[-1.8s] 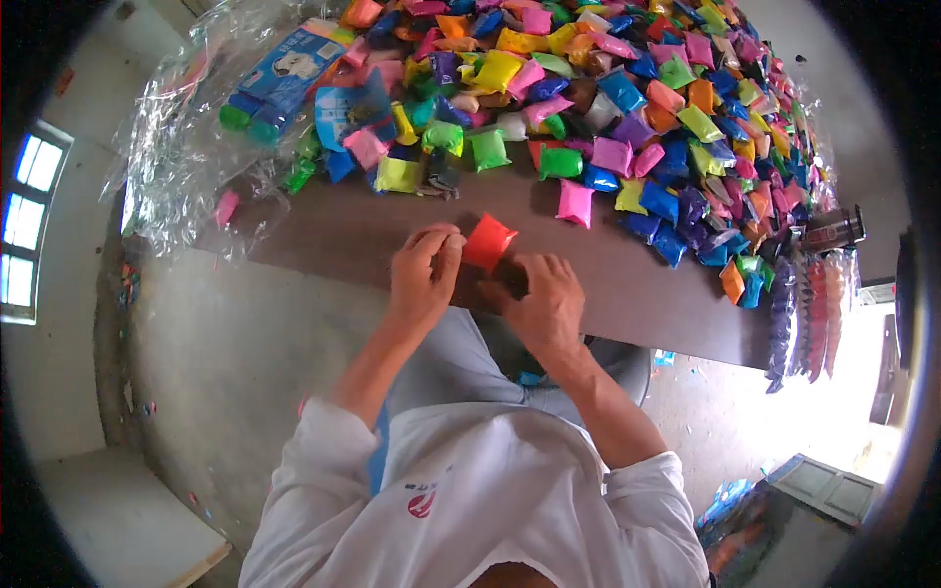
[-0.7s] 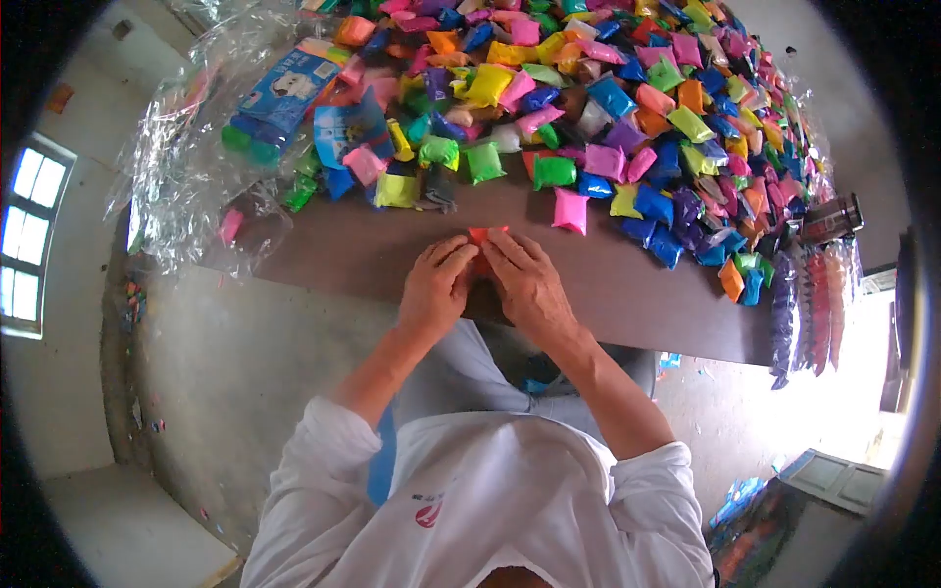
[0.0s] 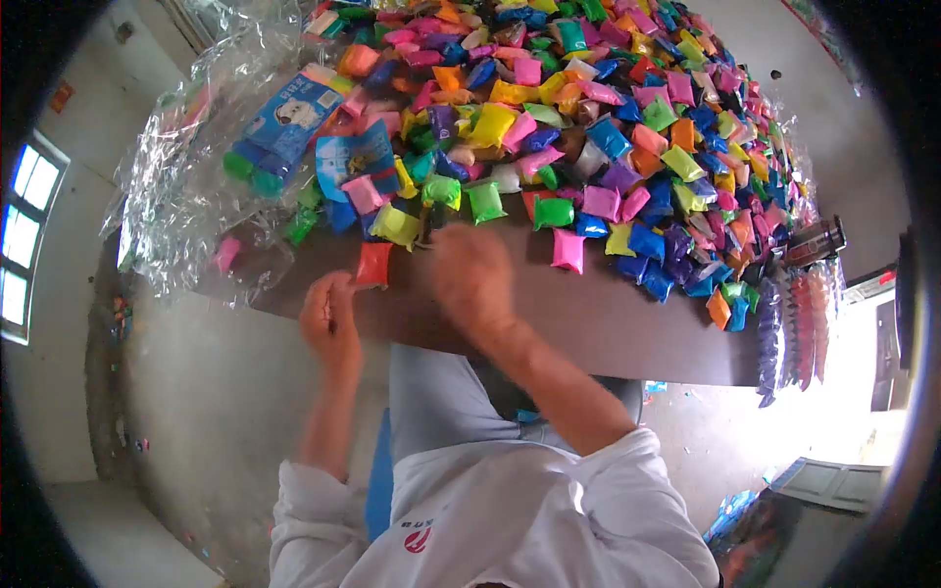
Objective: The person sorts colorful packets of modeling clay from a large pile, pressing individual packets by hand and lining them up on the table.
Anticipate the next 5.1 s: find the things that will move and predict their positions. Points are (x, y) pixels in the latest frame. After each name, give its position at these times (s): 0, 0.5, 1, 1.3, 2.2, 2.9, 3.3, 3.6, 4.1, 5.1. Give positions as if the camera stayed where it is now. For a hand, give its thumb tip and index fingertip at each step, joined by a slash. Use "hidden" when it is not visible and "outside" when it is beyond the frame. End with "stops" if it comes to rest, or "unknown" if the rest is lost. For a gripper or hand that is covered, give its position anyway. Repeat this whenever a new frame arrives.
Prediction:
red clay packet: (534, 203) (534, 204) (550, 267) (540, 317) (575, 319) (569, 328) (569, 334) (572, 330) (495, 296) (419, 265)
left hand: (341, 281)/(345, 275) (466, 302)/(480, 321) (485, 295)/(504, 310) (545, 299)/(557, 315) (586, 328)/(579, 330) (574, 332)/(570, 329) (572, 323)/(572, 335) (567, 326)/(568, 341) (451, 305)/(462, 326) (354, 315)/(366, 328)
right hand: (443, 260)/(441, 240) (533, 218)/(541, 201) (579, 248)/(572, 258) (567, 295)/(566, 300) (598, 329)/(593, 312) (639, 320)/(619, 316) (600, 334)/(585, 325) (595, 339)/(580, 325) (515, 312)/(516, 292) (380, 296)/(369, 260)

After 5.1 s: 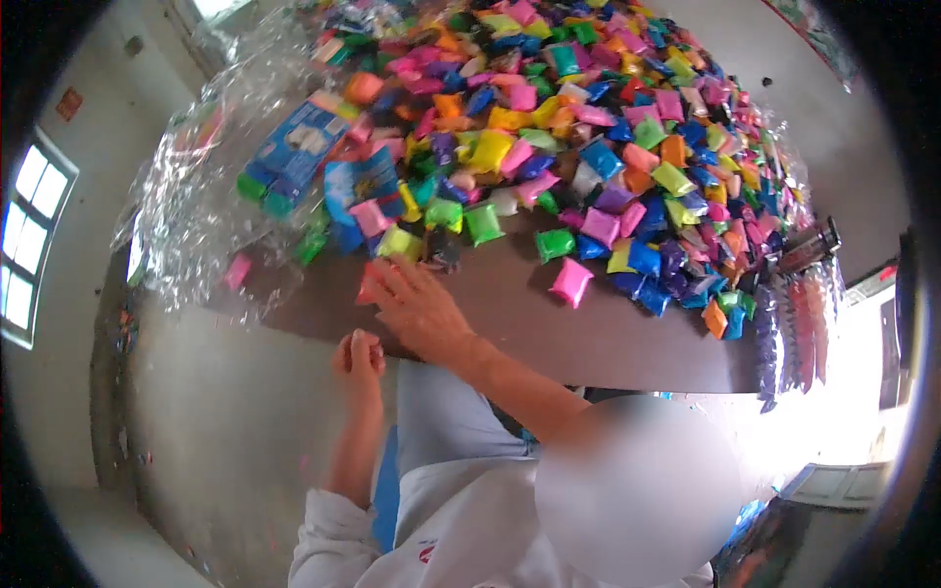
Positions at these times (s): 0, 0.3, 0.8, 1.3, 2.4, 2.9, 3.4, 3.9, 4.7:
red clay packet: (423, 285) (406, 279) (402, 284) stops
red clay packet: hidden hidden (638, 92) (638, 92) (638, 92) (638, 92) (633, 88) (646, 136) (505, 341)
left hand: (361, 331)/(373, 343) (366, 328)/(378, 341) (376, 313)/(388, 325) (516, 289)/(521, 306) (548, 309)/(536, 321) (547, 314)/(535, 322) (525, 300)/(522, 316) (509, 286)/(521, 304) (499, 333)/(504, 341)
right hand: (386, 313)/(376, 279) (376, 330)/(368, 285) (396, 317)/(393, 283) (646, 314)/(652, 299) (712, 349)/(753, 344) (705, 227)/(712, 215) (620, 100)/(633, 88) (666, 128)/(658, 108) (516, 332)/(506, 332)

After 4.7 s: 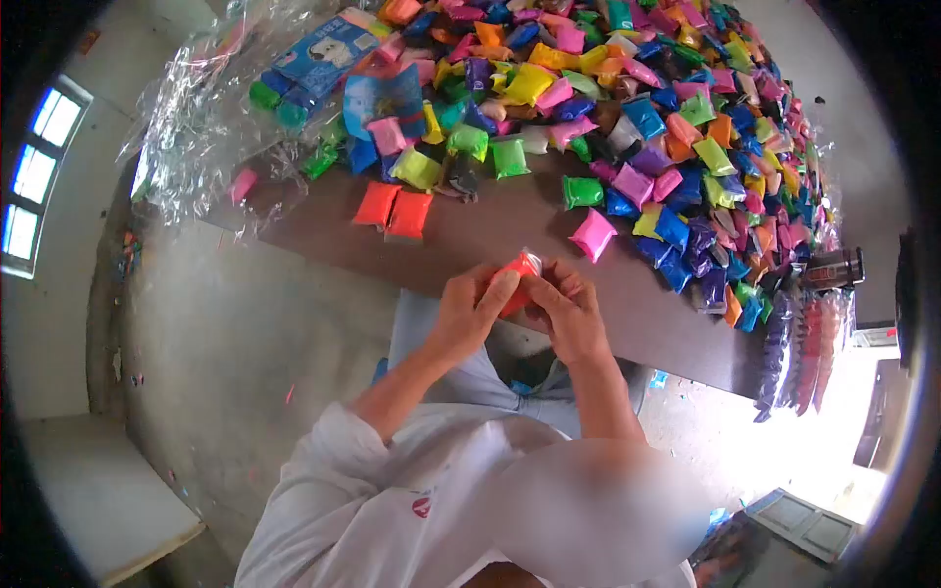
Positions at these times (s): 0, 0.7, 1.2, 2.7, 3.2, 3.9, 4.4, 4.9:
red clay packet: (516, 282) (491, 287) (500, 270) (434, 231) (432, 225) hidden hidden (428, 221)
left hand: (511, 273)/(515, 284) (503, 286)/(510, 284) (496, 262)/(496, 291) (443, 278)/(456, 301) (428, 270)/(441, 290) (412, 261)/(424, 278) (431, 167)/(425, 158) (425, 104)/(420, 100)
right hand: (529, 275)/(518, 273) (520, 267)/(514, 264) (575, 230)/(558, 234) (451, 244)/(450, 205) (439, 254)/(437, 226) (393, 243)/(374, 207) (464, 159)/(463, 135) (494, 101)/(470, 65)

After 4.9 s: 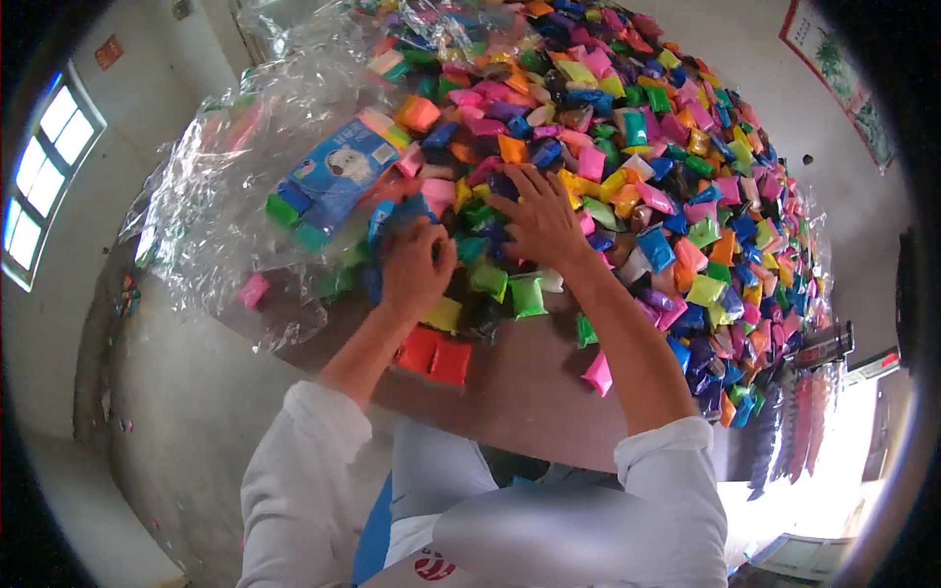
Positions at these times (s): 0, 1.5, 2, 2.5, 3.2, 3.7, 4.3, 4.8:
orange clay packet: hidden hidden (729, 405) (740, 366) hidden hidden hidden hidden
left hand: (449, 243)/(444, 236) (480, 182)/(476, 183) (631, 232)/(619, 223) (650, 292)/(640, 285) (634, 286)/(625, 288) (631, 319)/(621, 319) (612, 344)/(604, 346) (598, 368)/(595, 368)
right hand: (515, 239)/(494, 200) (637, 269)/(648, 242) (694, 418)/(747, 404) (671, 303)/(739, 301) (676, 216)/(700, 189) (727, 358)/(733, 340) (746, 352)/(739, 334) (761, 277)/(748, 254)

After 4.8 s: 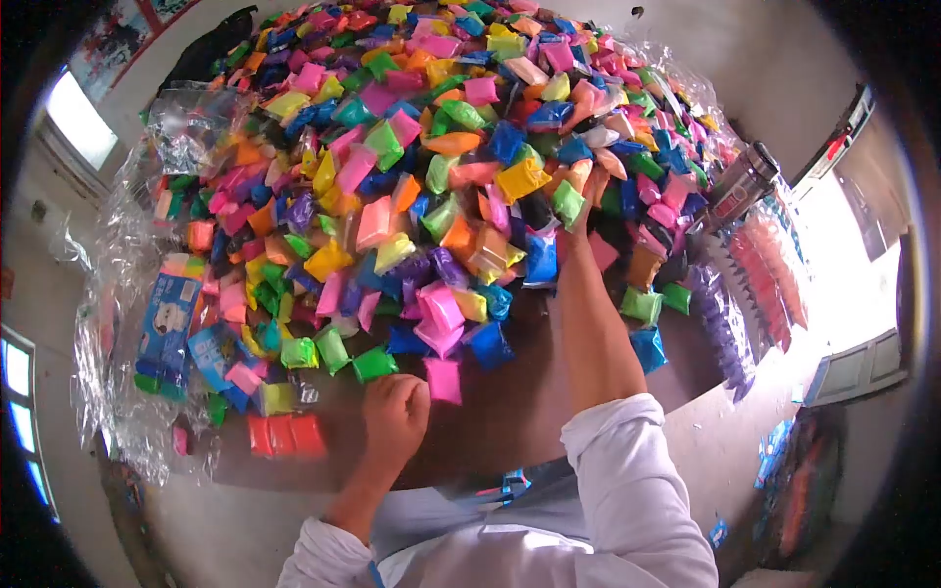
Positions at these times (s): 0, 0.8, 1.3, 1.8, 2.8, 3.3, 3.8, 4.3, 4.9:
red clay packet: hidden hidden (529, 155) (529, 155) (487, 153) (466, 152) (487, 214) (433, 427) (436, 432)
light green clay packet: hidden hidden (511, 443) (509, 402) (557, 369) stops
purple clay packet: hidden hidden hidden (393, 372) (393, 372) (397, 369) (387, 398) stops
left hand: (422, 385)/(420, 385) (426, 388)/(422, 391) (424, 394)/(420, 393) (423, 390)/(415, 392) (422, 397)/(414, 396) (425, 393)/(419, 397) (392, 422)/(403, 436) (421, 433)/(433, 428) (404, 444)/(421, 442)
right hand: (597, 163)/(570, 148) (366, 117)/(389, 85) (367, 341)/(362, 244) (495, 419)/(498, 373) (467, 265)/(444, 224) (482, 142)/(494, 145) (524, 220)/(509, 208) (454, 436)/(450, 424) (449, 427)/(455, 420)

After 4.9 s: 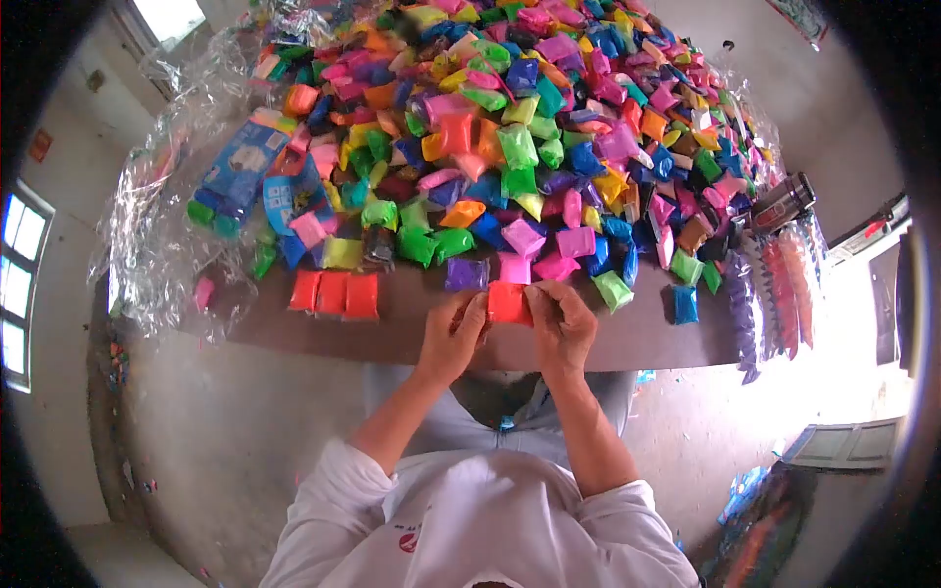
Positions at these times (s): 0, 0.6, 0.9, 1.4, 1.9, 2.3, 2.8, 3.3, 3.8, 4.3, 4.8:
red clay packet: (509, 303) (494, 309) (500, 309) (494, 304) (496, 313) (507, 324) (509, 334) stops
left hand: (485, 298)/(495, 307) (480, 294)/(495, 309) (488, 302)/(499, 302) (488, 302)/(492, 307) (488, 307)/(494, 314) (490, 311)/(498, 311) (501, 316)/(501, 315) (488, 314)/(494, 321) stops
right hand: (531, 291)/(536, 288) (520, 310)/(508, 298) (512, 316)/(506, 301) (509, 322)/(503, 319) (536, 311)/(521, 305) (535, 323)/(525, 319) (534, 329)/(527, 335) (538, 328)/(529, 322) (536, 326)/(535, 323) (532, 333)/(538, 329) (531, 329)/(538, 332)

